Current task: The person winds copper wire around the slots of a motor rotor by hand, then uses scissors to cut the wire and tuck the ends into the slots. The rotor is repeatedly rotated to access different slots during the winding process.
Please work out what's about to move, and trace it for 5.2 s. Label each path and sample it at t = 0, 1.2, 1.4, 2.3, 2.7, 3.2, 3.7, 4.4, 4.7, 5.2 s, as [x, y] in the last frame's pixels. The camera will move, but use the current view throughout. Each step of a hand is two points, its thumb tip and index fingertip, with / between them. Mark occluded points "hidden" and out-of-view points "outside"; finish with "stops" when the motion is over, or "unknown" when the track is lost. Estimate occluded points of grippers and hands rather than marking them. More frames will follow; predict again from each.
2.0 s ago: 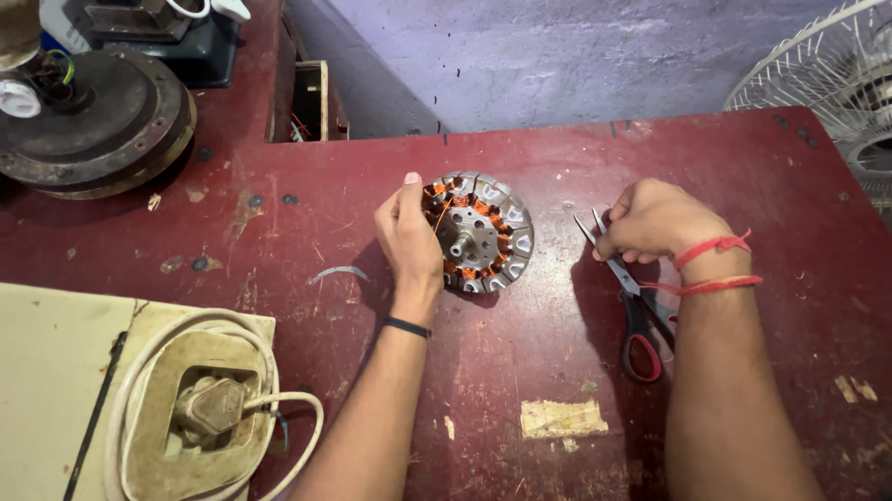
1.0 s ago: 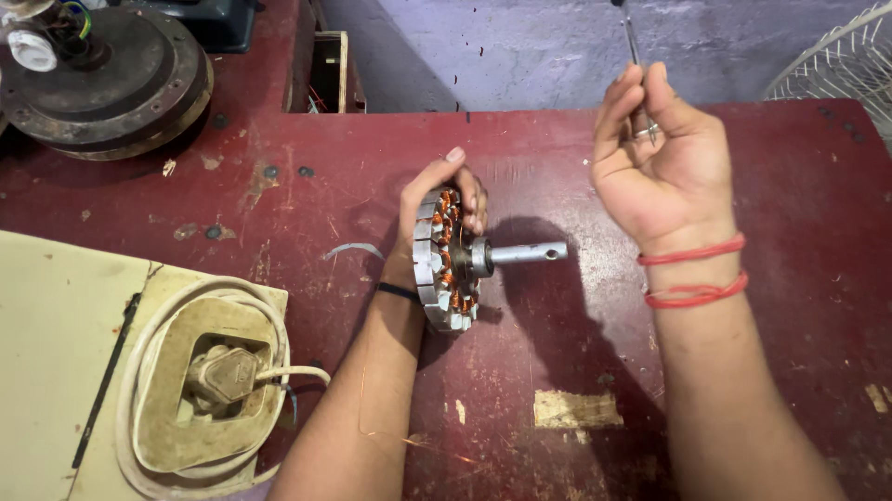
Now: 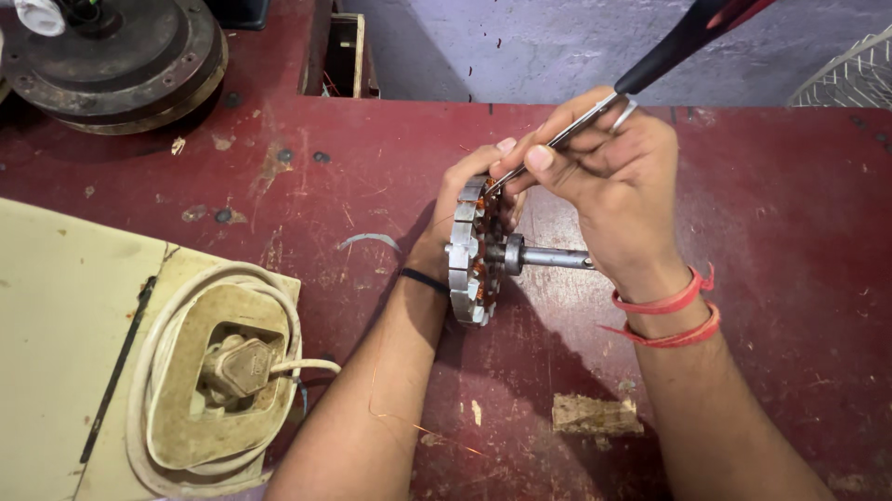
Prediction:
scissors with red and black handles: [630, 84] [644, 96] [639, 96] [636, 90] [633, 102] [641, 119] [654, 124] [658, 158] [676, 146] [657, 142]
left hand: [497, 141]/[507, 180] [505, 145]/[504, 180] [503, 142]/[505, 183] [497, 147]/[508, 185] [487, 152]/[506, 178] [495, 152]/[499, 186] [496, 155]/[508, 183] [506, 153]/[497, 196] [507, 153]/[512, 185] [503, 156]/[499, 197]
right hand: [531, 145]/[541, 140] [545, 155]/[562, 143] [550, 150]/[564, 140] [558, 144]/[572, 131] [541, 154]/[556, 139] [541, 169]/[563, 154] [548, 168]/[571, 153] [537, 191]/[563, 177] [566, 172]/[590, 163] [548, 179]/[571, 169]

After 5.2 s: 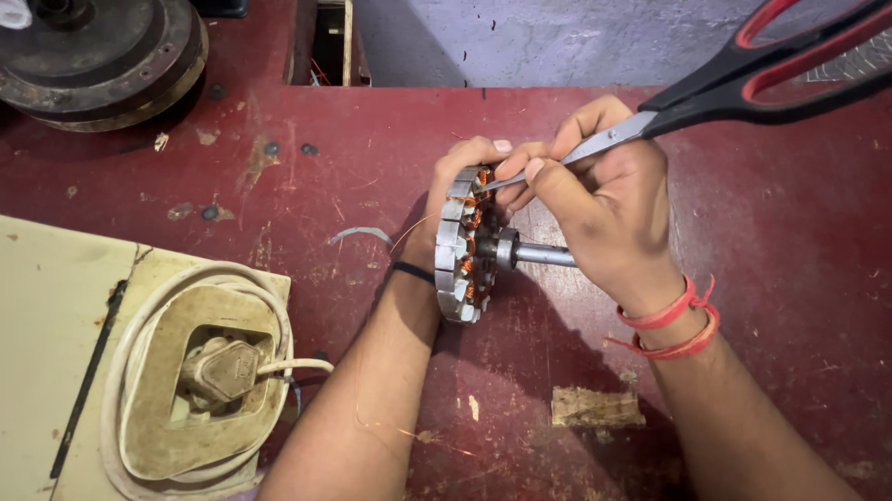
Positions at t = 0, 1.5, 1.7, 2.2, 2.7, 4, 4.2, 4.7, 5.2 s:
motor rotor with copper coils and shaft: [468, 244] [469, 244] [469, 243] [466, 245] [447, 255] [440, 254] stops
scissors with red and black handles: [655, 120] [673, 126] [661, 124] [657, 123] [691, 122] [631, 151] [628, 156] [636, 150] [647, 152]
thin copper wire strand: [358, 383] [361, 385] [359, 385] [354, 386] [352, 367] [343, 372] stops
left hand: [493, 140]/[489, 183] [494, 139]/[500, 174] [496, 137]/[500, 174] [496, 144]/[492, 183] [498, 172]/[501, 193] [500, 164]/[480, 198] stops
right hand: [539, 163]/[563, 152] [553, 153]/[580, 145] [546, 154]/[571, 148] [539, 158]/[563, 155] [578, 127]/[592, 125] [512, 164]/[535, 171] [514, 163]/[534, 176] [520, 159]/[544, 162] [532, 153]/[552, 165]

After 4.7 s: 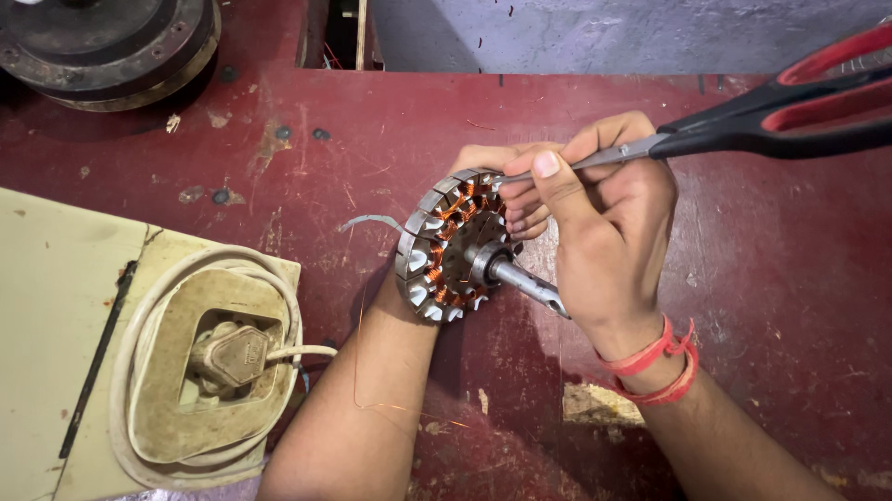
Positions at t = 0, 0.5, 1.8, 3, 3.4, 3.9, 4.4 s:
motor rotor with copper coils and shaft: [457, 248] [454, 247] [459, 247] [500, 217] [548, 204] [560, 191] [567, 197]
scissors with red and black handles: [669, 142] [681, 144] [668, 127] [602, 205] [602, 205] hidden hidden
thin copper wire strand: [357, 366] [354, 367] [358, 368] [402, 332] [526, 332] [640, 167] [645, 184]
left hand: [524, 156]/[505, 181] [525, 153]/[520, 175] [529, 147]/[533, 171] [497, 115]/[509, 117] [492, 116]/[498, 134] [510, 106]/[512, 114] [531, 118]/[574, 113]
right hand: [545, 149]/[570, 153] [559, 143]/[579, 155] [553, 144]/[571, 150] [643, 209]/[654, 202] [616, 146]/[605, 172] [589, 155]/[619, 189] [653, 183]/[640, 198]

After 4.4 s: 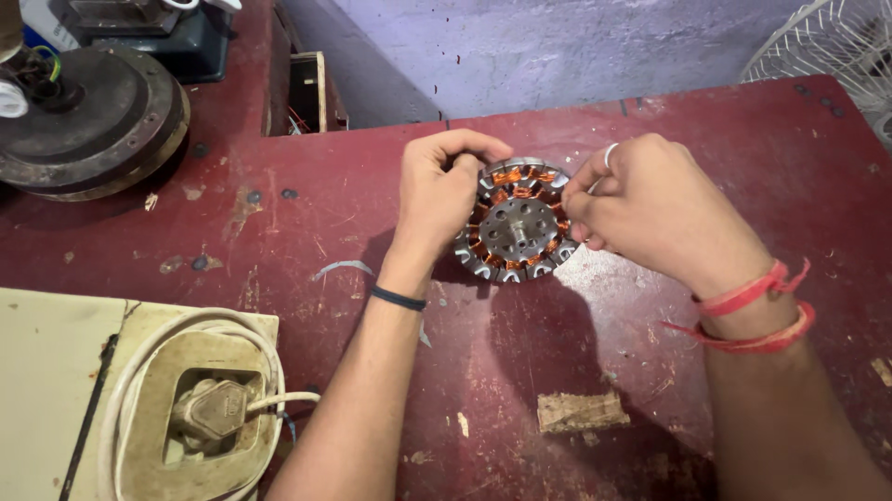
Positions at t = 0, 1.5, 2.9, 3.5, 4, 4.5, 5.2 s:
thin copper wire strand: [574, 203] [541, 219] [517, 226] [555, 269] [552, 223] [547, 260] [538, 218]
left hand: [471, 159]/[507, 150] [525, 175]/[514, 172] [494, 189]/[537, 180] [500, 188]/[525, 145] [493, 187]/[526, 160] [510, 177]/[514, 160] [504, 184]/[515, 173]
right hand: [580, 202]/[574, 216] [554, 225]/[555, 220] [525, 238]/[525, 242] [549, 147]/[550, 144] [550, 157]/[557, 153] [541, 213]/[564, 216] [550, 227]/[543, 231]

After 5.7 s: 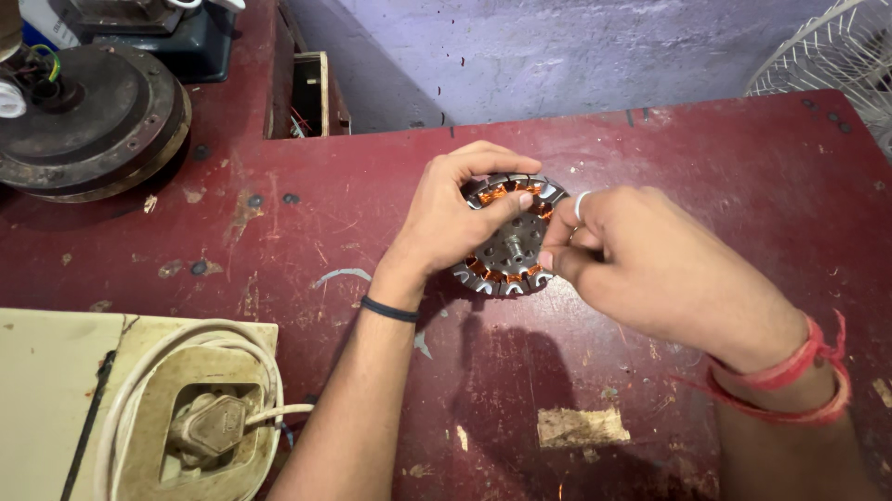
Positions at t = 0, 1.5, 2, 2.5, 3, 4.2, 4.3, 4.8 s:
thin copper wire strand: [544, 244] [535, 207] [528, 206] [535, 217] [528, 256] [549, 206] [551, 202] [540, 217]
left hand: [526, 202]/[534, 168] [519, 195]/[523, 164] [514, 196]/[515, 160] [517, 189]/[528, 165] [505, 201]/[538, 202] [506, 194]/[538, 162] [509, 190]/[539, 162] [519, 198]/[529, 172]
right hand: [559, 263]/[561, 269] [541, 188]/[549, 160] [538, 191]/[560, 163] [544, 200]/[559, 219] [549, 269]/[545, 273] [567, 191]/[575, 170] [569, 200]/[566, 190] [555, 224]/[553, 229]

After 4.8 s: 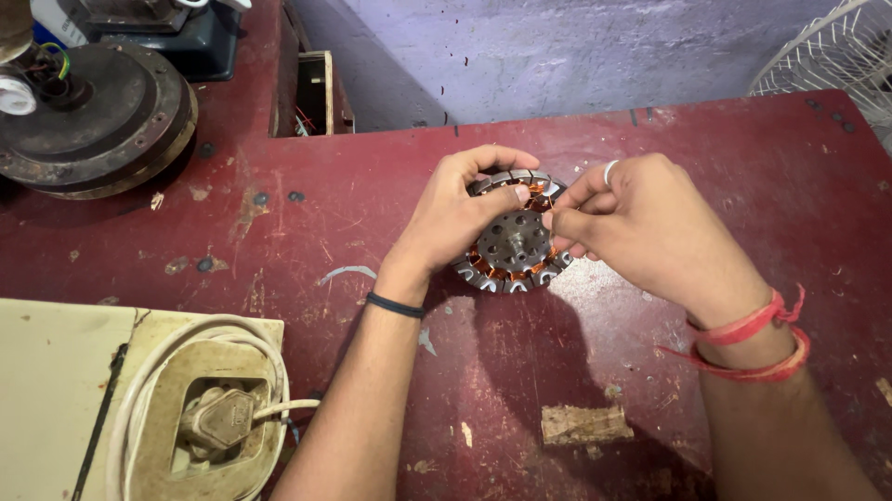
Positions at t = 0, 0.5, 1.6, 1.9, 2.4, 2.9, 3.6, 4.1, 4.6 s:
motor rotor with copper coils and shaft: [513, 234] [511, 234] [512, 236] [514, 230] [519, 233] [516, 235] [514, 230] [511, 220] [509, 212]
thin copper wire strand: [544, 212] [546, 238] [544, 238] [513, 254] [479, 301] [503, 279] [508, 263] [511, 260] [513, 247]
left hand: [522, 194]/[532, 168] [514, 185]/[525, 178] [528, 194]/[535, 174] [535, 191]/[532, 175] [513, 180]/[529, 173] [492, 167]/[525, 171] [520, 190]/[516, 161] [504, 180]/[507, 150] [471, 146]/[494, 131]
right hand: [558, 219]/[556, 224] [559, 245]/[559, 252] [560, 249]/[568, 260] [504, 289]/[510, 296] [455, 384]/[458, 390] [555, 179]/[558, 138] [534, 187]/[545, 137] [529, 181]/[551, 139] [527, 182]/[557, 135]

